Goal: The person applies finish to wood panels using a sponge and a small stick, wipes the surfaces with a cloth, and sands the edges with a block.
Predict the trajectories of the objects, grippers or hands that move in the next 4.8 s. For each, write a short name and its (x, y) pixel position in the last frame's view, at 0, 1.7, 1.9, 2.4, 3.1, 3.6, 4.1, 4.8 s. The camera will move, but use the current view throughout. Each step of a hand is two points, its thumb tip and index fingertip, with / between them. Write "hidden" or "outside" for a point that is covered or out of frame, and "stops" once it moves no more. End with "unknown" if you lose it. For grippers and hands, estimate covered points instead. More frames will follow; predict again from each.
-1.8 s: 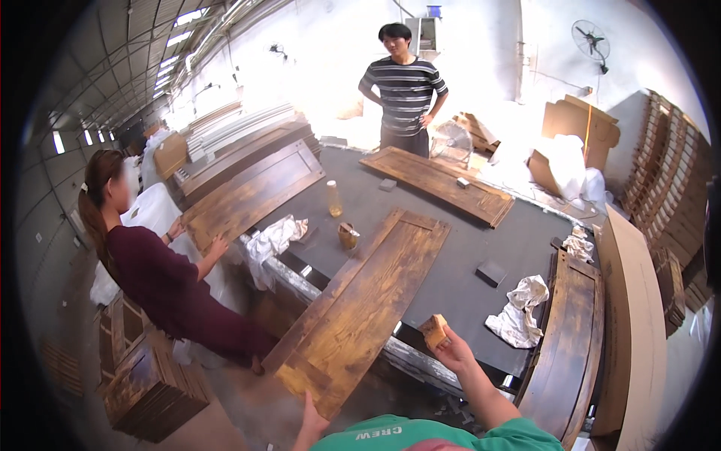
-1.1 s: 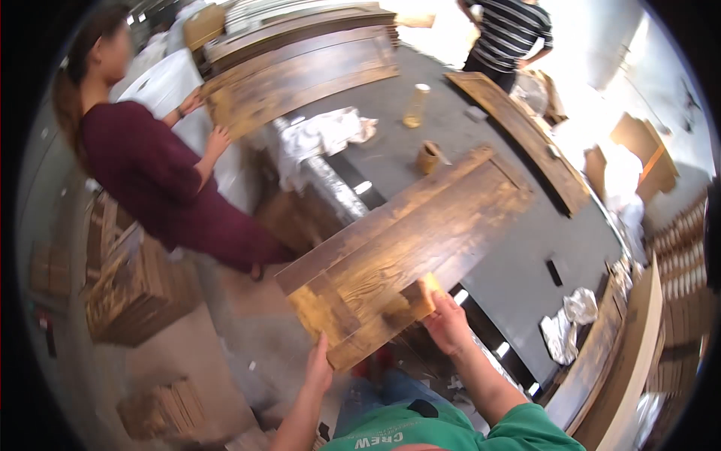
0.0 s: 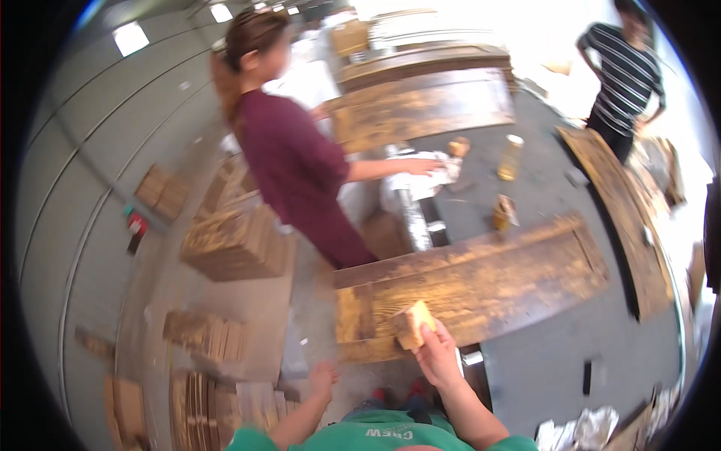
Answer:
stained yellow sponge: (412, 325) (542, 355) (543, 354) (543, 356) (541, 353) (546, 354) (550, 354) (550, 340)
left hand: (322, 364)/(325, 364) (362, 390)/(361, 384) (358, 393)/(358, 387) (357, 388)/(357, 385) (361, 378)/(361, 376) (364, 392)/(365, 390) (324, 361)/(322, 361) outside/(124, 450)
right hand: (420, 327)/(414, 316) (554, 361)/(543, 356) (555, 358)/(543, 355) (556, 363)/(543, 356) (553, 361)/(542, 354) (559, 358)/(546, 353) (562, 359)/(548, 354) (563, 345)/(550, 340)

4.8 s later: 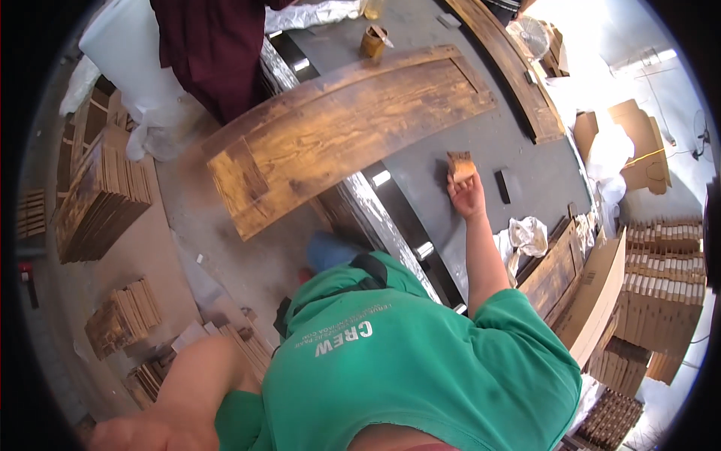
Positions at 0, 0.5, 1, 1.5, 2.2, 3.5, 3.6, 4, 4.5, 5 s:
stained yellow sponge: (461, 167) (457, 157) (388, 179) (338, 204) (377, 176) (383, 170) (351, 185) (366, 183) (409, 163) (312, 210)
long stained wood panel: (355, 126) (355, 126) (356, 149) (350, 152) (350, 144) (348, 142) (350, 142) (352, 141) (351, 141) (357, 137)
right hand: (476, 171)/(461, 167) (462, 159)/(462, 152) (389, 188)/(403, 170) (346, 216)/(353, 193) (365, 188)/(381, 174) (379, 185)/(382, 166) (366, 194)/(366, 175) (381, 190)/(383, 172) (402, 173)/(410, 156) (313, 227)/(312, 205)

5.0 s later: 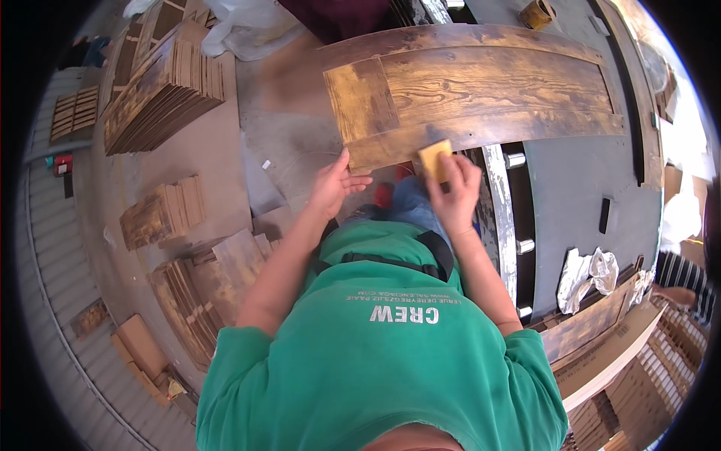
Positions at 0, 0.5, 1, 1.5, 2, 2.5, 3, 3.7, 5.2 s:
stained yellow sponge: (435, 160) (358, 186) (412, 171) (365, 181) (328, 141) (338, 156) (313, 86) (314, 57) (464, 18)
long stained wood panel: (479, 90) (477, 89) (471, 88) (470, 85) (471, 85) (465, 80) (472, 87) (473, 80) (487, 85)
left hand: (344, 150)/(359, 159) (343, 150)/(360, 158) (332, 143)/(366, 159) (326, 141)/(367, 161) (319, 156)/(370, 160) (328, 167)/(372, 164) (324, 170)/(372, 167) (321, 173)/(369, 171) (355, 162)/(355, 152)
right hand: (428, 179)/(439, 156) (378, 203)/(364, 186) (413, 193)/(409, 173) (385, 200)/(371, 185) (354, 152)/(332, 142) (352, 142)/(333, 144) (333, 88)/(314, 85) (329, 60)/(311, 55) (458, 21)/(468, 13)

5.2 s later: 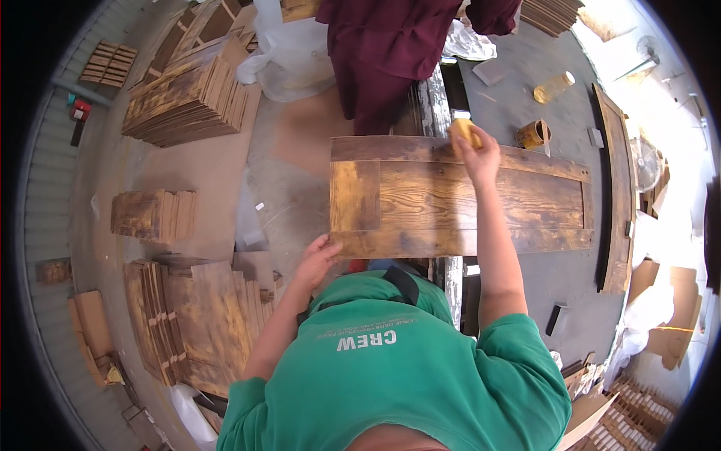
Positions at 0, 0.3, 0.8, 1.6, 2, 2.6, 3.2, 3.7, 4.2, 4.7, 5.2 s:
stained yellow sponge: (464, 134) (331, 130) (458, 127) (422, 126) (418, 129) (466, 133) (514, 152) (475, 159) (511, 160) (480, 162) (546, 174)
long stained wood panel: (467, 198) (468, 200) (464, 202) (466, 202) (464, 203) (463, 205) (455, 223) (440, 229) (442, 227) (439, 229) (433, 229)
left hand: (338, 245)/(340, 234) (339, 248)/(339, 236) (336, 247)/(338, 238) (338, 245)/(339, 239) (338, 246)/(341, 239) (340, 247)/(342, 240) (320, 282)/(320, 269) (298, 287)/(298, 274) (294, 280)/(295, 266) (284, 281)/(285, 268) (270, 276)/(272, 267)
right hand: (458, 137)/(469, 129) (337, 140)/(337, 128) (457, 138)/(460, 127) (432, 134)/(434, 126) (430, 136)/(432, 127) (460, 143)/(461, 132) (505, 155)/(513, 150) (486, 171)/(487, 161) (503, 170)/(506, 161) (489, 173)/(491, 165) (537, 178)/(544, 172)

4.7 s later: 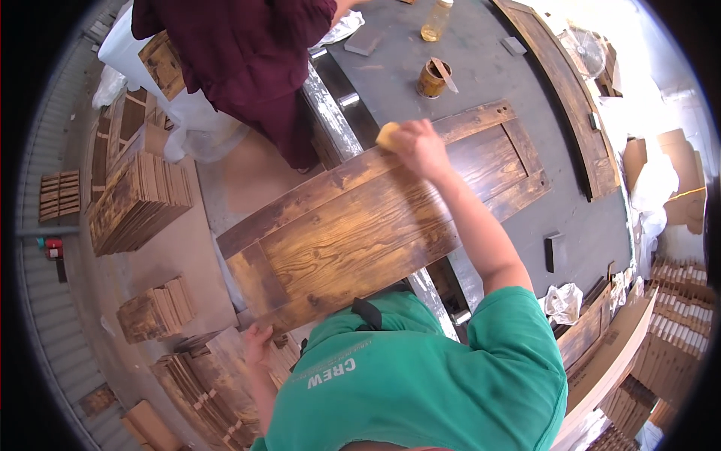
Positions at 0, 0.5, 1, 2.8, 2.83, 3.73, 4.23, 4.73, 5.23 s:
stained yellow sponge: (390, 136) (471, 110) (443, 121) (465, 115) (488, 117) (529, 124) (563, 191) (535, 258) (537, 243)
long stained wood panel: (391, 216) (387, 218) (387, 217) (388, 210) (391, 209) (384, 209) (389, 203) (399, 194) (407, 188)
left hand: (270, 329)/(267, 318) (258, 330)/(257, 321) (258, 329)/(257, 320) (255, 314)/(254, 307) (255, 313)/(254, 306) (248, 316)/(249, 313) (239, 307)/(243, 307) (255, 290)/(265, 284) (261, 284)/(272, 278)
right hand: (405, 143)/(402, 134) (463, 119)/(467, 109) (452, 126)/(454, 114) (451, 124)/(460, 119) (476, 121)/(487, 117) (526, 132)/(529, 125) (565, 190)/(568, 191) (545, 264)/(539, 261) (545, 247)/(545, 242)

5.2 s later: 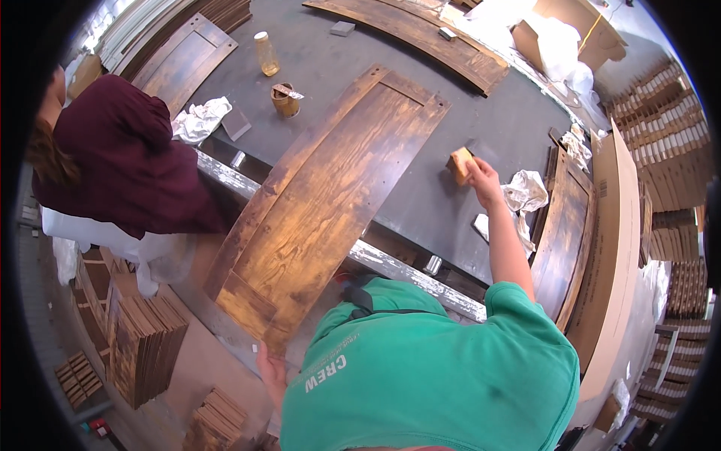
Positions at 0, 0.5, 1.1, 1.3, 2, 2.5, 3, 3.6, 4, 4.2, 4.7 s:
stained yellow sponge: (461, 163) (424, 103) (443, 85) (431, 94) (435, 82) (439, 86) (454, 97) (456, 105) (447, 80) (403, 63) (447, 94)
left hand: (260, 344)/(267, 335) (251, 355)/(255, 344) (249, 353)/(255, 347) (250, 354)/(256, 347) (251, 354)/(256, 348) (249, 353)/(255, 347) (249, 353)/(256, 343) (255, 357)/(262, 346) (272, 356)/(278, 349) (279, 348)/(281, 342) (283, 347)/(287, 341)
right hand: (469, 161)/(468, 158) (431, 111)/(429, 100) (444, 92)/(444, 85) (440, 96)/(438, 90) (438, 88)/(438, 82) (441, 93)/(444, 87) (458, 103)/(459, 96) (462, 109)/(463, 103) (447, 86)/(451, 81) (403, 68)/(405, 61) (442, 93)/(447, 90)

